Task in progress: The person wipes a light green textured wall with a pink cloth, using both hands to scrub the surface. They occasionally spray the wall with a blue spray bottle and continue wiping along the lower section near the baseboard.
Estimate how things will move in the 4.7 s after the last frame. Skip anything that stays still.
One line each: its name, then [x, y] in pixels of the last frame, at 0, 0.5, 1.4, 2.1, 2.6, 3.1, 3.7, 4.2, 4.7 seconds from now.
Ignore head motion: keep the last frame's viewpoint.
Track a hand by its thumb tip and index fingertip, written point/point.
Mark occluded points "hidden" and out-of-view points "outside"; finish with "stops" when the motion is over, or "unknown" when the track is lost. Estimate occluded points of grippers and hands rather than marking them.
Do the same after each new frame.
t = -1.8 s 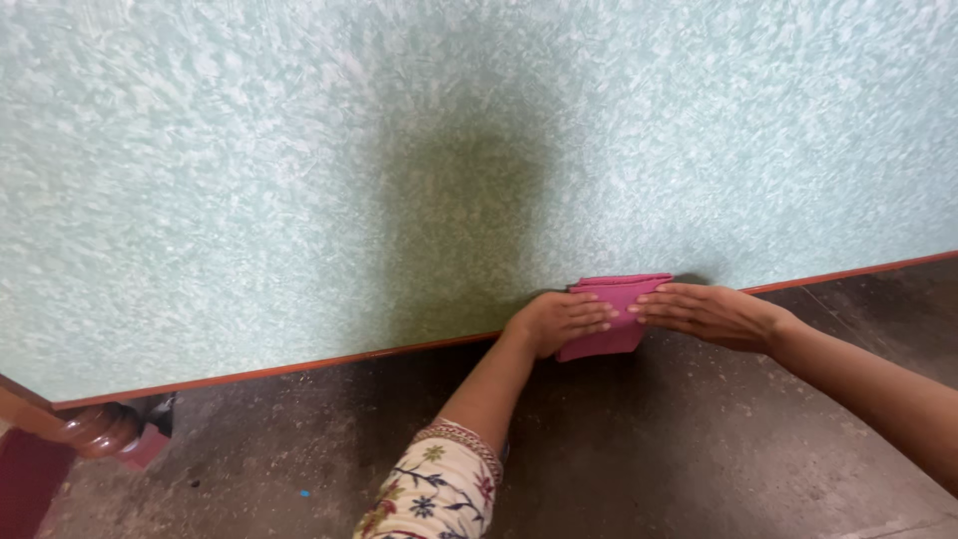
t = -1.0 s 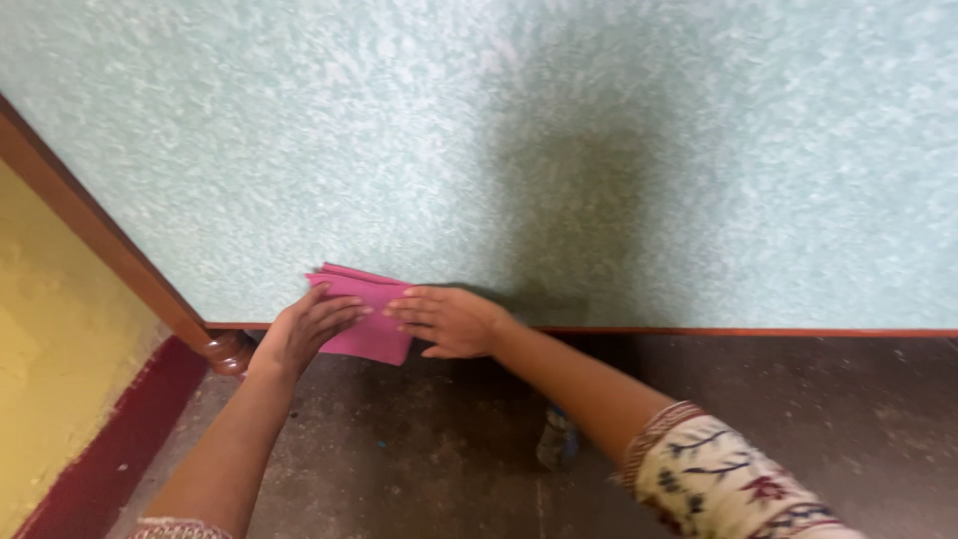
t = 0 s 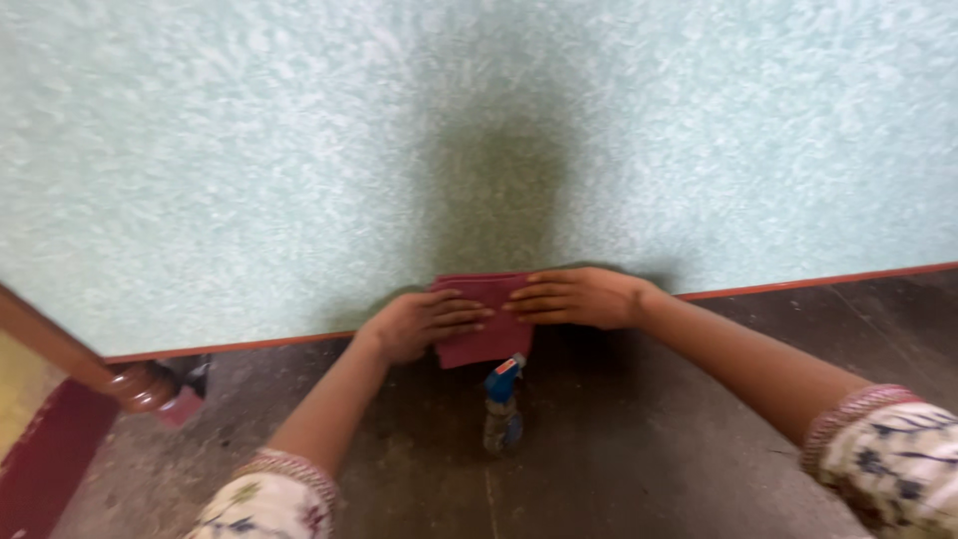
folded pink cloth: [484, 317] [648, 309] [342, 340] [372, 335] [575, 304] [577, 309] [303, 335] [271, 334] [497, 295]
left hand: [429, 341]/[480, 320] [598, 345]/[643, 317] [281, 369]/[337, 343] [322, 372]/[371, 341] [528, 334]/[561, 305] [528, 336]/[564, 311] [230, 376]/[298, 341] [189, 403]/[261, 344] [473, 315]/[502, 282]
right hand: [563, 314]/[519, 313] [747, 319]/[683, 307] [426, 349]/[377, 340] [457, 342]/[407, 332] [668, 312]/[611, 302] [664, 316]/[607, 306] [386, 351]/[339, 334] [397, 329]/[348, 315] [534, 330]/[483, 313]

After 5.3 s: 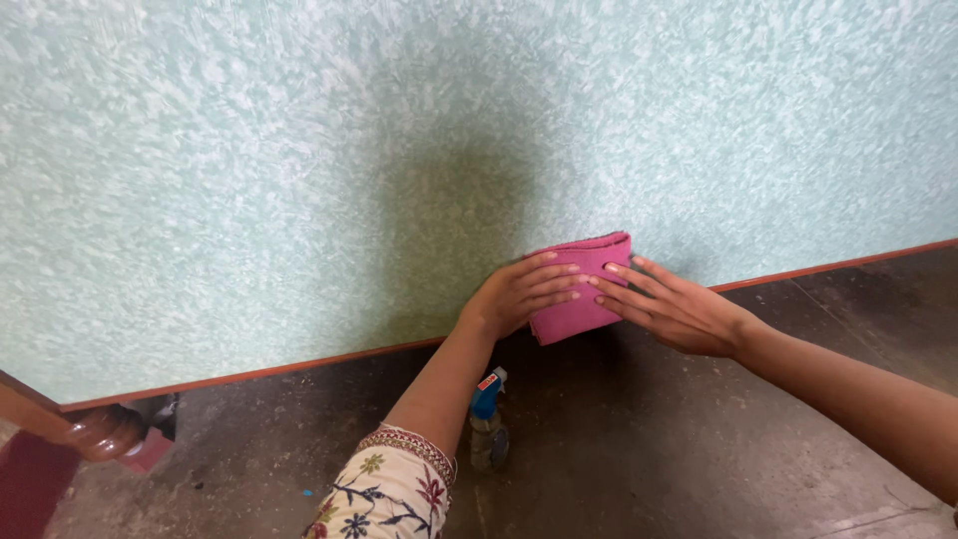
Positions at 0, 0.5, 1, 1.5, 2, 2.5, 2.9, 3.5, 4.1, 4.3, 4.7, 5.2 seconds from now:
folded pink cloth: [579, 287] [552, 291] [534, 200] [514, 242] [501, 132] [491, 278] [484, 169] [458, 136] [455, 253] [449, 138] [455, 246] [447, 241]
left hand: [536, 309]/[578, 287] [482, 334]/[521, 307] [370, 315]/[363, 218] [354, 315]/[326, 210] [360, 313]/[330, 211] [364, 314]/[339, 212] [363, 313]/[336, 212] [365, 313]/[339, 210] [372, 324]/[342, 213] [391, 321]/[342, 215] [397, 311]/[389, 228] [459, 292]/[498, 266]
right hand: [647, 322]/[595, 296] [595, 317]/[562, 289] [560, 259]/[514, 217] [533, 282]/[478, 274] [482, 217]/[450, 164] [538, 296]/[475, 311] [456, 246]/[429, 196] [441, 223]/[406, 168] [464, 298]/[418, 280] [437, 210]/[395, 168] [469, 286]/[416, 270] [500, 239]/[478, 213]

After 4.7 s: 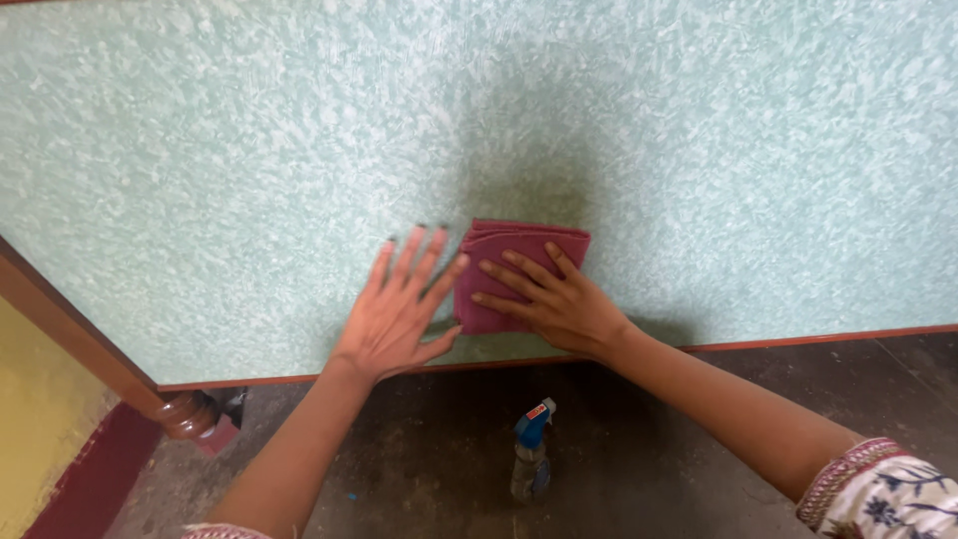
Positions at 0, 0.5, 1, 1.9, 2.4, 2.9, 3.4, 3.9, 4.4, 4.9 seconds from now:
folded pink cloth: [518, 275] [513, 270] [506, 258] [407, 187] [406, 304] [366, 271] [323, 159] [373, 298] [338, 286] [332, 304]
left hand: [460, 333]/[463, 254] [519, 320]/[561, 298] [518, 321]/[559, 273] [454, 241]/[440, 170] [414, 350]/[446, 303] [427, 310]/[410, 262] [410, 184]/[352, 126] [420, 315]/[415, 283] [384, 271]/[346, 228] [377, 291]/[338, 253]
right hand: [528, 315]/[480, 295] [565, 272]/[546, 247] [626, 209]/[632, 158] [625, 212]/[634, 162] [626, 211]/[635, 161] [631, 214]/[639, 164] [643, 215]/[655, 162] stops

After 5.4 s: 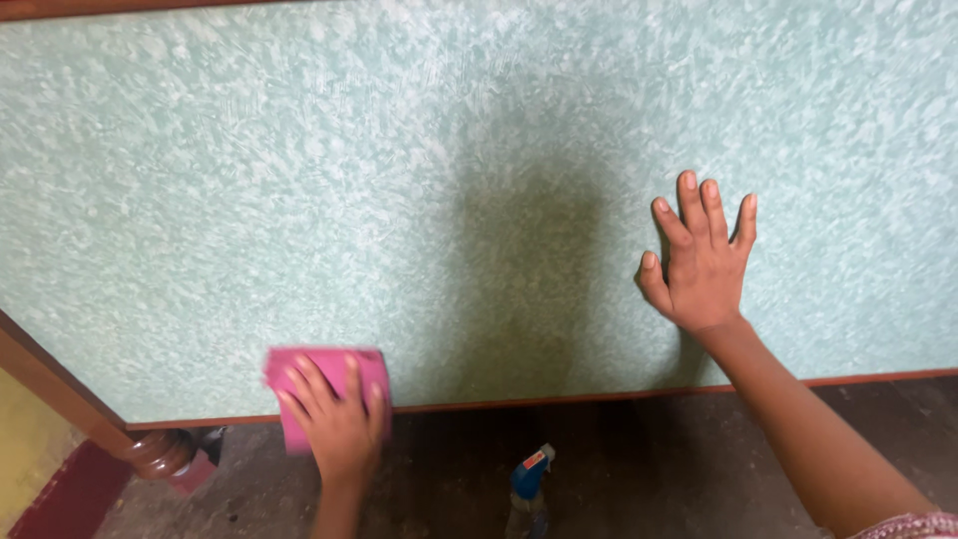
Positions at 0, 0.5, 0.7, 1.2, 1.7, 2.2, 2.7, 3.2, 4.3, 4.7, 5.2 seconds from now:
folded pink cloth: [329, 397] [224, 171] [288, 311] [264, 258] [371, 398] [424, 225] [461, 311] [472, 357] [510, 245] [540, 265] [547, 228]
left hand: [377, 386]/[347, 350] [294, 167]/[238, 104] [338, 304]/[299, 261] [321, 246]/[269, 197] [415, 386]/[391, 353] [489, 224]/[451, 175] [512, 323]/[512, 278] [517, 369]/[518, 330] [522, 260]/[532, 184] [410, 275]/[391, 215] [415, 280]/[380, 221]
right hand: [650, 248]/[662, 198] [653, 247]/[664, 198] [652, 247]/[665, 198] [649, 247]/[660, 198] [641, 246]/[650, 197] [641, 249]/[649, 204] [642, 245]/[651, 196] [639, 246]/[649, 198] [540, 268]/[539, 242] [525, 307]/[509, 263] [505, 277]/[518, 213]

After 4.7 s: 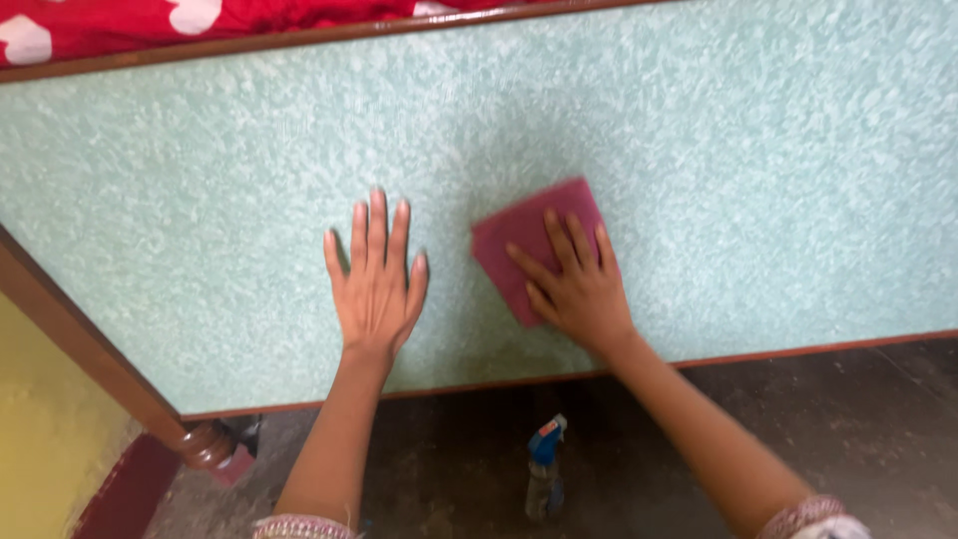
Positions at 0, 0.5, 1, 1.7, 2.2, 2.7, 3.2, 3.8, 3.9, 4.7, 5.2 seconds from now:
folded pink cloth: [542, 249] [547, 214] [601, 333] [635, 340] [703, 205] [679, 291] [653, 334] [621, 217] [614, 280] [604, 113] [693, 101]
left hand: [424, 261]/[406, 206] [428, 266]/[395, 213] [425, 264]/[394, 213] [416, 268]/[390, 217] [420, 270]/[395, 221] [420, 269]/[394, 220] [422, 270]/[396, 219] [422, 273]/[391, 223] [423, 274]/[390, 225] [388, 189]/[329, 130] [428, 290]/[356, 168]
right hand: [529, 288]/[513, 247] [511, 260]/[520, 201] [578, 364]/[580, 322] [604, 354]/[619, 315] [633, 212]/[682, 162] [620, 306]/[644, 259] [611, 345]/[622, 310] [570, 237]/[574, 192] [564, 298]/[568, 260] [545, 169]/[562, 88] [627, 138]/[645, 58]

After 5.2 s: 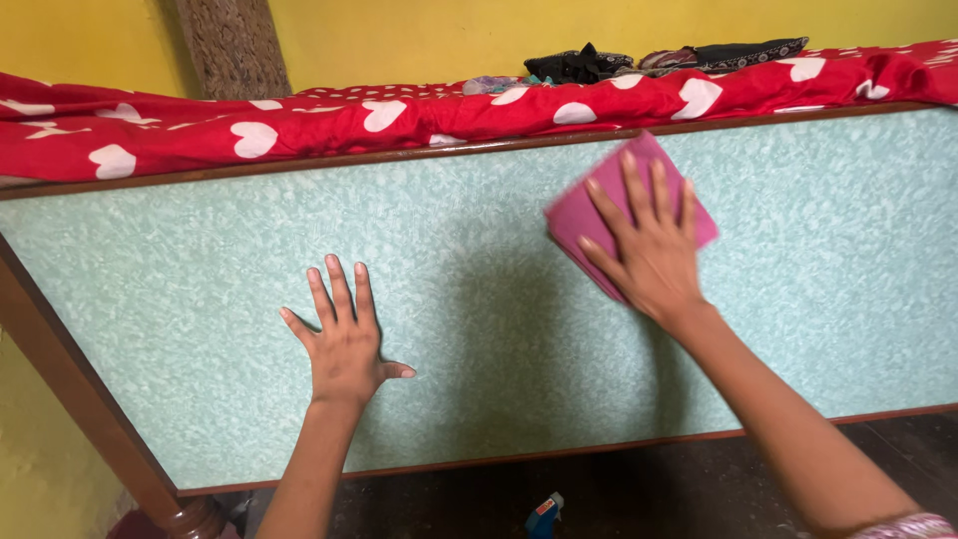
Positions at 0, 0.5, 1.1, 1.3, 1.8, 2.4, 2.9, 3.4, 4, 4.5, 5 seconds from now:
folded pink cloth: [632, 219] [643, 289] [595, 306] [640, 262] [540, 254] [539, 251] [539, 269] [445, 238] [534, 221] [456, 327] [277, 269]
left hand: [413, 377]/[355, 268] [411, 379]/[353, 271] [406, 378]/[348, 267] [408, 379]/[352, 266] [405, 378]/[345, 266] [546, 289]/[559, 232] [568, 318]/[569, 255] [478, 296]/[482, 227] [562, 286]/[596, 219] [503, 378]/[506, 319] [346, 318]/[330, 253]
right hand: [582, 247]/[591, 186] [606, 337]/[584, 285] [576, 362]/[541, 313] [608, 313]/[591, 261] [542, 278]/[501, 249] [593, 282]/[570, 254] [657, 260]/[665, 214] [659, 272]/[681, 220] stops

